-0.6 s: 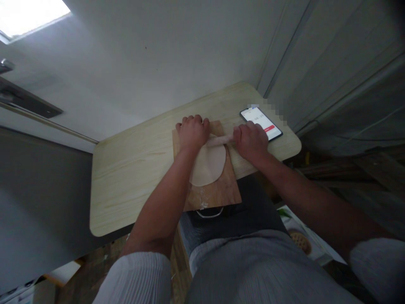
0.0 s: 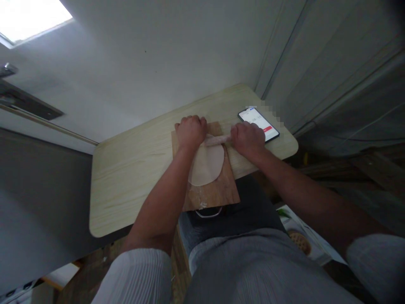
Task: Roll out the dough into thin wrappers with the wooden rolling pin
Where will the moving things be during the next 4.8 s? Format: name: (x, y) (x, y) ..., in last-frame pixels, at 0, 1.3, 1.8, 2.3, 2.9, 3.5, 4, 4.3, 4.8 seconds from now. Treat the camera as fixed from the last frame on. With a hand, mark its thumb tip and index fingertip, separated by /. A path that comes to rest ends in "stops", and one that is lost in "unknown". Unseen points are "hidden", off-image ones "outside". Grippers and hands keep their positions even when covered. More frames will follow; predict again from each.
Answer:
wooden rolling pin: (221, 139) (227, 157) (227, 171) (227, 177) (232, 159) (233, 155) (231, 167) (226, 176) (220, 188)
left hand: (201, 119)/(199, 125) (212, 149)/(204, 138) (214, 175)/(202, 156) (213, 181)/(204, 159) (222, 140)/(216, 129) (226, 135)/(220, 123) (221, 151)/(217, 140) (214, 170)/(207, 151) (199, 187)/(196, 170)
right hand: (235, 127)/(236, 133) (238, 163)/(240, 151) (243, 182)/(241, 166) (245, 185)/(245, 176) (255, 161)/(251, 161) (257, 158)/(252, 163) (250, 174)/(247, 171) (243, 184)/(242, 180) (234, 199)/(236, 193)

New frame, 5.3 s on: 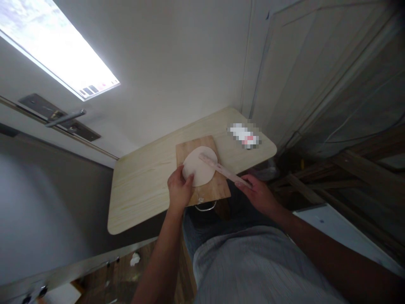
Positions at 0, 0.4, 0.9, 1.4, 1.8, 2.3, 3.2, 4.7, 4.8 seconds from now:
wooden rolling pin: (224, 171) (224, 172) (228, 167) (227, 168) (221, 179) (224, 179) (226, 171) (224, 184) (224, 181)
flat round dough wrapper: (200, 166) (201, 167) (202, 167) (194, 168) stops
left hand: (191, 175)/(185, 167) (193, 161)/(190, 153) (201, 151)/(200, 148) (181, 153)/(181, 154) (176, 159)/(175, 159) (209, 156)/(208, 151) (214, 146)/(211, 141) (203, 173)/(197, 159) (204, 166)/(197, 152)
right hand: (237, 183)/(238, 184) (235, 184)/(236, 188) (241, 182)/(242, 185) (239, 182)/(240, 185) (236, 187)/(237, 188) (238, 187)/(238, 189) (243, 170)/(244, 176) (240, 185)/(244, 182) (240, 182)/(243, 180)

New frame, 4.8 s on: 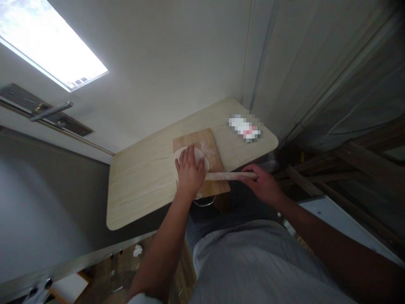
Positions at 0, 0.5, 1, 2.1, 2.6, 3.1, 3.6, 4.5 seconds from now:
wooden rolling pin: (223, 176) (225, 169) (224, 164) (219, 165) (220, 161) (220, 158) stops
left hand: (202, 161)/(195, 147) (206, 145)/(201, 141) (204, 140)/(200, 139) (199, 149)/(197, 144) (203, 142)/(200, 139) (202, 134)/(199, 136) (198, 133)/(198, 137) (205, 141)/(203, 137)
right hand: (239, 176)/(242, 174) (242, 169)/(244, 164) (241, 165)/(243, 162) (238, 168)/(238, 164) (237, 161)/(238, 160) (236, 153)/(237, 160) (234, 155)/(236, 161) (233, 157)/(237, 163)

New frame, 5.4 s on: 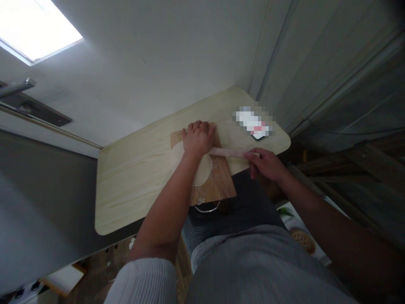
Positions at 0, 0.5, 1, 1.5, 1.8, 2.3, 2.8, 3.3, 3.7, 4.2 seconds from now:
wooden rolling pin: (226, 153) (227, 150) (227, 149) (226, 153) (225, 159) (222, 173) (222, 174) (215, 167) (211, 164) (212, 166)
left hand: (214, 127)/(210, 127) (216, 121)/(211, 121) (215, 120)/(210, 122) (212, 129)/(207, 124) (209, 142)/(204, 132) (206, 174)/(194, 157) (205, 186)/(196, 174) (194, 152)/(190, 146) (191, 143)/(188, 140) (194, 147)/(190, 146)
right hand: (242, 154)/(246, 160) (245, 151)/(248, 158) (247, 148)/(246, 156) (244, 151)/(246, 158) (241, 159)/(244, 161) (240, 175)/(243, 173) (239, 174)/(242, 168) (233, 166)/(236, 157) (224, 159)/(221, 152) (221, 168)/(222, 152)

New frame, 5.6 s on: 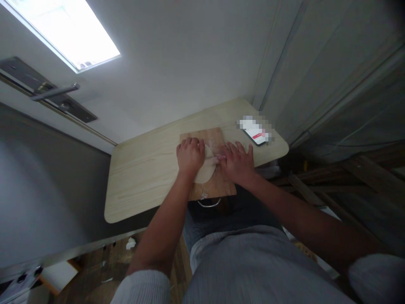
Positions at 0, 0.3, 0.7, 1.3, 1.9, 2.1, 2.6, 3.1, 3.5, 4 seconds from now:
wooden rolling pin: (214, 160) (215, 161) (214, 159) (212, 154) (212, 152) (213, 154) (215, 160) (215, 158) (212, 153) (211, 150)
left hand: (202, 141)/(199, 144) (204, 150)/(200, 145) (206, 150)/(201, 144) (205, 140)/(202, 135) (205, 138)/(201, 136) (206, 141)/(202, 139) (208, 152)/(202, 145) (207, 149)/(202, 143) (206, 141)/(201, 137) (203, 132)/(200, 135)
right hand: (219, 156)/(222, 147) (220, 158)/(224, 147) (219, 155)/(223, 146) (216, 143)/(218, 135) (217, 142)/(218, 133) (217, 145)/(219, 137) (220, 156)/(221, 147) (219, 153)/(220, 145) (216, 144)/(218, 136) (215, 138)/(216, 129)

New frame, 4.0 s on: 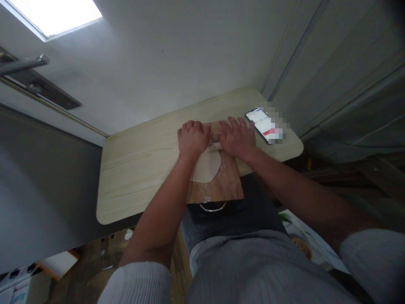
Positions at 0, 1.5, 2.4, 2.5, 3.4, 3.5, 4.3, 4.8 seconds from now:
wooden rolling pin: (216, 146) (221, 158) (219, 149) (218, 147) (214, 139) (214, 138) (212, 135) (211, 134)
left hand: (208, 126)/(203, 128) (210, 152)/(206, 145) (212, 144)/(201, 135) (210, 140)/(200, 133) (204, 120)/(197, 122) (203, 119)/(197, 122) (201, 112)/(194, 119) (200, 110)/(194, 115)
right hand: (221, 133)/(222, 122) (226, 159)/(226, 147) (224, 140)/(228, 131) (223, 137)/(227, 130) (214, 123)/(221, 115) (214, 122)/(221, 115) (213, 117)/(222, 114) (212, 114)/(223, 112)

